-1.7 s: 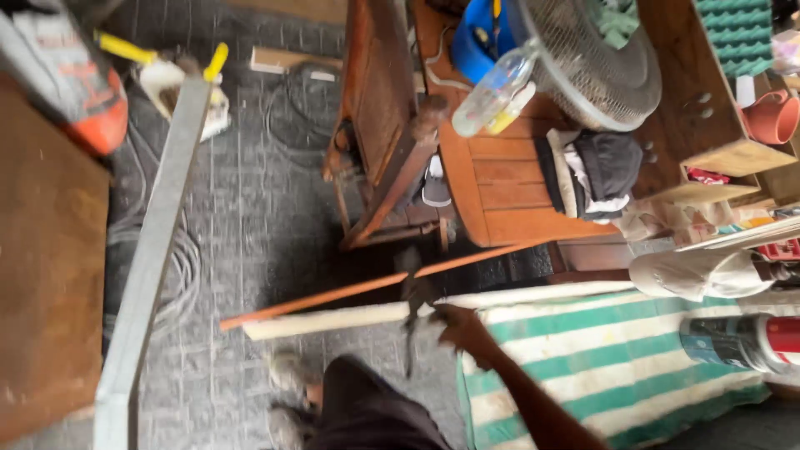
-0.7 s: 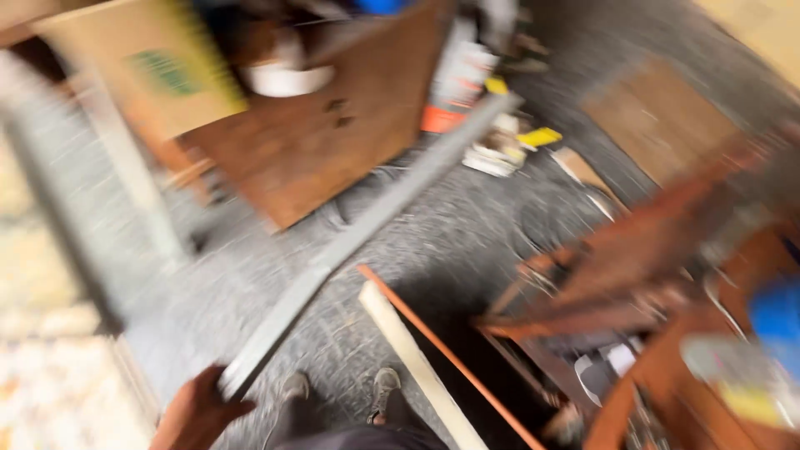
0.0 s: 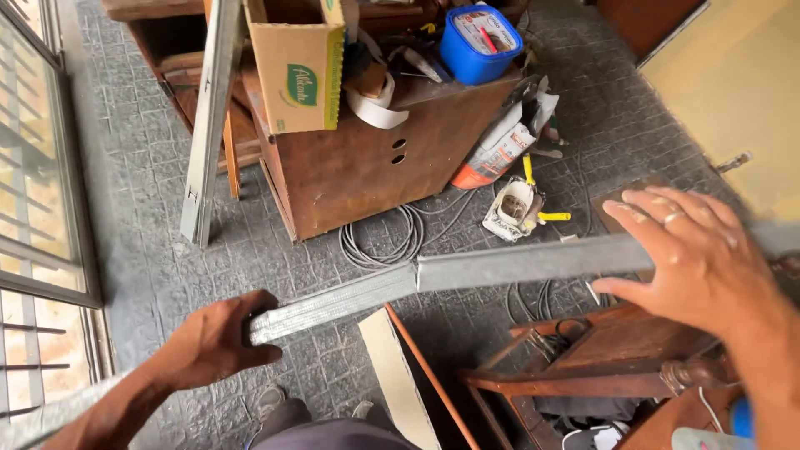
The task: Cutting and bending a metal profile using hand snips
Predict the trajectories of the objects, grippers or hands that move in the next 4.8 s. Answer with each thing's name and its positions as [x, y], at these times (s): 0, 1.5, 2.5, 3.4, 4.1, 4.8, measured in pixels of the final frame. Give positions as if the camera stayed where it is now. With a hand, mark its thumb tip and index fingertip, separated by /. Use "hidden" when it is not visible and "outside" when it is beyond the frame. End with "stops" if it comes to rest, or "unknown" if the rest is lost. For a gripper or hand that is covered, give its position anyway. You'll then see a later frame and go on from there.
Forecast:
long galvanized metal profile: [350, 300] [280, 192] [303, 193] [297, 142] [291, 123] [228, 151]
left hand: [278, 360]/[272, 327] [293, 244]/[272, 237] [273, 232]/[266, 208] [249, 148]/[233, 134] [231, 125]/[236, 34] [264, 159]/[279, 100]
right hand: [598, 297]/[614, 207] [416, 262]/[450, 267] [643, 242]/[658, 187] [679, 283]/[693, 215] [723, 270]/[729, 208] unknown

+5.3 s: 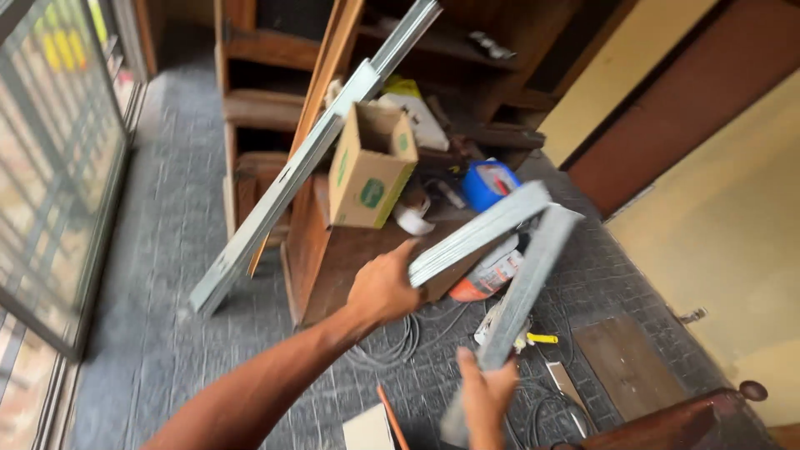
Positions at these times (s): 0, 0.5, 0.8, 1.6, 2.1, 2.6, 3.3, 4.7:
long galvanized metal profile: [438, 257] [387, 276] [377, 296] [387, 320] [419, 363] [433, 378] [402, 329] [386, 266]
left hand: [415, 291]/[423, 238] [373, 316]/[383, 281] [342, 336]/[359, 308] [342, 349]/[378, 305] [365, 410]/[389, 371] [380, 437]/[396, 415] [364, 381]/[378, 356] [376, 263]/[402, 234]
right hand: [470, 354]/[489, 353] [640, 336]/[661, 284] [686, 344]/[672, 307] [692, 380]/[685, 338] [664, 376]/[648, 342] [676, 310]/[670, 304] [617, 321]/[598, 307] [492, 411]/[516, 412]

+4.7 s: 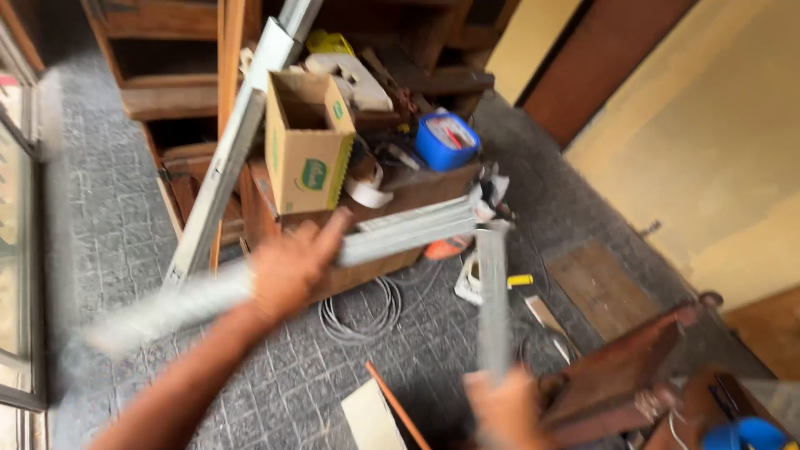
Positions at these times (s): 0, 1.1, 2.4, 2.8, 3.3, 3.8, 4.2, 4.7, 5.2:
long galvanized metal profile: [338, 252] [264, 278] [268, 271] [273, 263] [326, 266] [273, 262] [261, 242] [287, 302] [303, 341]
short galvanized metal profile piece: hidden hidden hidden hidden [418, 306] [464, 366] [442, 372] [428, 396] [426, 390]
left hand: [324, 252]/[346, 218] [279, 264]/[304, 244] [276, 260]/[291, 244] [281, 251]/[302, 228] [321, 282]/[326, 256] [287, 276]/[282, 248] [255, 270]/[263, 237] unknown
right hand: [470, 372]/[493, 366] [554, 378]/[546, 345] [534, 378]/[526, 353] [507, 373]/[518, 349] [360, 366]/[380, 363] [425, 417]/[418, 383] [407, 400]/[416, 380] [421, 381]/[423, 388] [428, 353]/[431, 369]

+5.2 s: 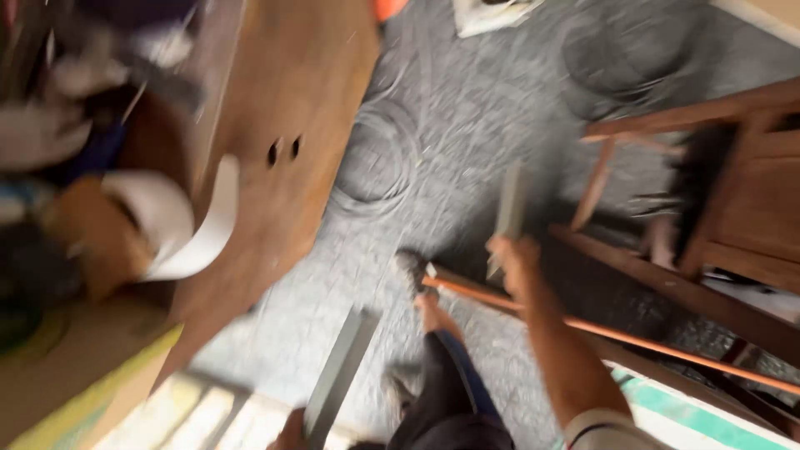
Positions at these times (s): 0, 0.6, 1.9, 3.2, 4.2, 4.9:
long galvanized metal profile: [331, 394] [348, 379] outside outside outside outside
short galvanized metal profile piece: [508, 219] [546, 72] stops
left hand: outside/[307, 408] [354, 437]/[339, 361] outside outside outside outside
right hand: [488, 244]/[502, 247] [432, 322]/[422, 296] outside outside outside outside

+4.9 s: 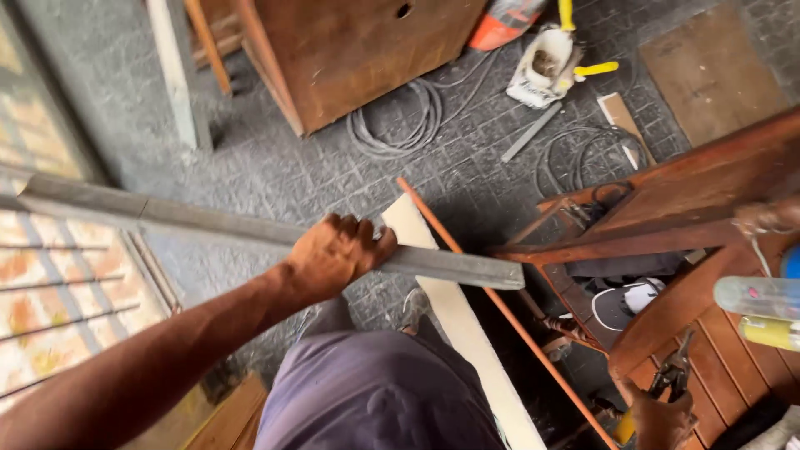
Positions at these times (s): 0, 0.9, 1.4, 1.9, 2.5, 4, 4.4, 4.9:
long galvanized metal profile: [275, 236] [438, 238] [412, 258] [388, 271] [461, 263] [487, 218] [466, 217] [471, 189]
left hand: [361, 244]/[383, 231] [499, 239]/[508, 251] [297, 273]/[324, 196] [286, 196]/[275, 214] [311, 213]/[308, 218] [322, 300]/[298, 278] [327, 295]/[293, 278] [344, 286]/[299, 278]
right hand: [623, 376]/[684, 394] [612, 296]/[598, 271] [514, 303]/[518, 283] [414, 289]/[431, 224] [432, 244]/[429, 233] [500, 242]/[537, 179] [477, 235]/[517, 178] [592, 186]/[665, 147]

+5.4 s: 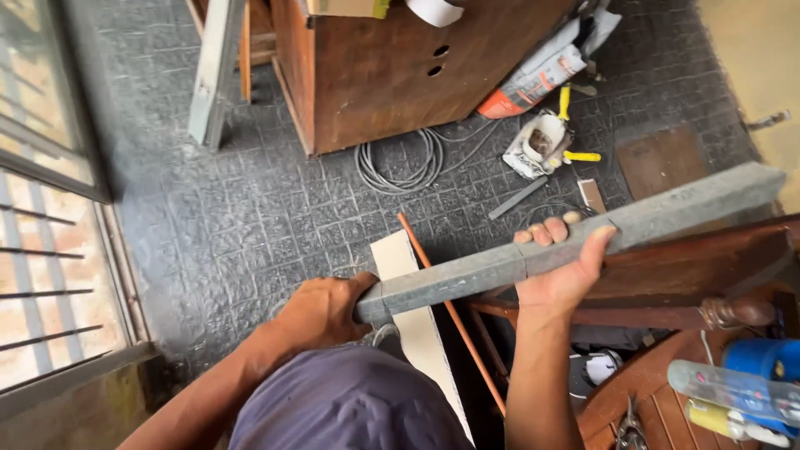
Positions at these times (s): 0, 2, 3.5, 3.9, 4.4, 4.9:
long galvanized metal profile: [544, 250] [412, 177] [423, 135] [349, 108] [363, 124] [461, 196]
left hand: [372, 336]/[372, 297] [237, 275]/[233, 256] [251, 106]/[265, 77] [245, 23]/[260, 16] [260, 35]/[281, 36] [370, 169]/[443, 138]

